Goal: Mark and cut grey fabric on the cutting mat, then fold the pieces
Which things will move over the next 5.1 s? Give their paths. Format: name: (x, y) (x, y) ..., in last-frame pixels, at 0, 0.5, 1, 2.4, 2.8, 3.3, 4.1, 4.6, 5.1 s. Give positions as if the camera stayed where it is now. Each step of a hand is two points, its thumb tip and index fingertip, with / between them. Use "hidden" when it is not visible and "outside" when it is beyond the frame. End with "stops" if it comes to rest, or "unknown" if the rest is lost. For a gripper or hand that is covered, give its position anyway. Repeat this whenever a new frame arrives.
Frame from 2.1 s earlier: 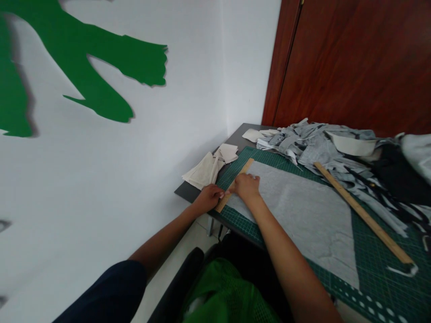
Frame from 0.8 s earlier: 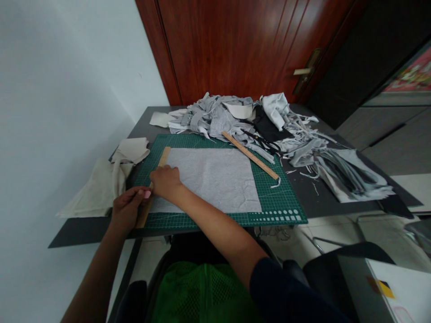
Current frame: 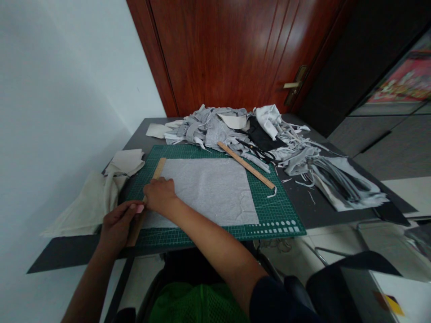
wide wooden ruler: (148, 197) (146, 200) (147, 199) (142, 204) stops
left hand: (143, 206)/(142, 205) (140, 206)/(141, 205) (139, 206)/(141, 206) (131, 207)/(136, 207) (131, 207)/(136, 207) (133, 207)/(138, 206) (132, 207)/(138, 207) (135, 208)/(141, 208) (137, 206)/(143, 206)
right hand: (144, 196)/(148, 194) (140, 201)/(147, 195) (140, 202)/(149, 196) (156, 202)/(150, 202) (156, 205)/(148, 204) (153, 203)/(158, 181) (152, 204)/(162, 184) stops

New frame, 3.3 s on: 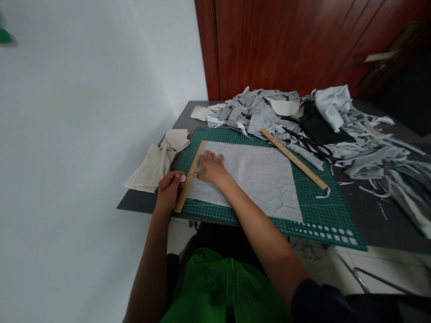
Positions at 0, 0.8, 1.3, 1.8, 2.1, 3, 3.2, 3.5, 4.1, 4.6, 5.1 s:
pink tailor's chalk: (182, 179) (182, 180) (186, 181) (186, 179) (184, 177) (185, 177) (185, 177) (188, 180) (189, 179) (199, 188) hidden
left hand: (181, 176)/(184, 176) (181, 176)/(184, 177) (183, 177)/(187, 179) (185, 176)/(188, 177) (182, 174)/(186, 174) (183, 174)/(186, 174) (183, 174)/(186, 174) (187, 178)/(190, 179) (188, 176)/(191, 178) (198, 187)/(202, 190) (203, 165)/(202, 158)

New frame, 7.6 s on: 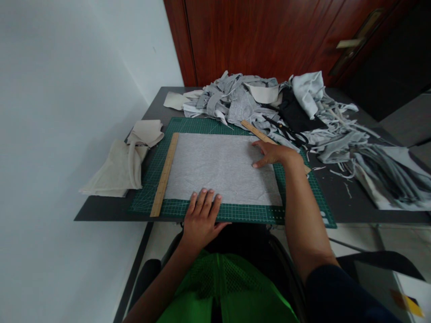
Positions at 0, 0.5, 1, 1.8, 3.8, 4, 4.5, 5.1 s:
long narrow wooden ruler: (275, 146) (278, 144) (287, 135) (278, 148) stops
left hand: (230, 221)/(220, 197) (229, 220)/(219, 196) (226, 218)/(219, 196) (229, 203)/(219, 202) (221, 198)/(208, 175) (216, 192)/(207, 180) (222, 196)/(206, 176) (222, 195)/(206, 174)
right hand: (254, 167)/(251, 145) (268, 143)/(263, 142) (276, 135)/(280, 129) (209, 176)/(205, 169) (152, 283)/(146, 274) (158, 212)/(137, 214) (170, 175)/(160, 176) (166, 171)/(169, 161)

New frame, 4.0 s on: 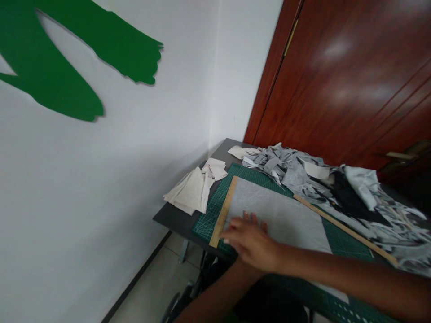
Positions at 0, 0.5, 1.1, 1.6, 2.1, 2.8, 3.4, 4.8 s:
left hand: (274, 243)/(261, 226) (282, 250)/(263, 222) stops
right hand: (232, 238)/(216, 232) (231, 207)/(222, 205) (231, 203)/(231, 195) stops

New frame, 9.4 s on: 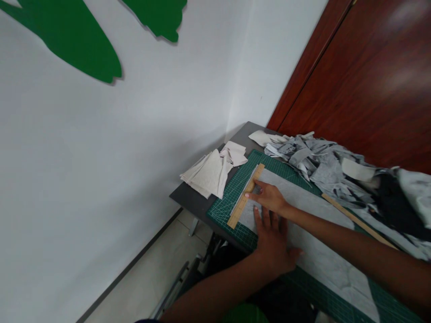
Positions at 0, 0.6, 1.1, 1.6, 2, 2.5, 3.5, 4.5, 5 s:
long narrow wooden ruler: (366, 227) (366, 227) (366, 227) (366, 227) (371, 226) (369, 219) (387, 225) (401, 237) (401, 237)
pink tailor's chalk: hidden hidden hidden hidden hidden hidden hidden (293, 228) (304, 231)
left hand: (304, 249)/(284, 215) (300, 243)/(283, 215) (288, 238)/(285, 215) (288, 234)/(280, 215) (290, 235)/(282, 209) (287, 233)/(280, 209) (289, 236)/(282, 211) (296, 243)/(284, 214) (311, 251)/(310, 237)
right hand: (246, 192)/(253, 181) (245, 183)/(251, 180) (247, 182)/(253, 183) (271, 181)/(267, 177) (350, 210)/(341, 209) (371, 216)/(370, 216) (390, 215)/(399, 214) (297, 228)/(289, 228) (314, 233)/(301, 238)

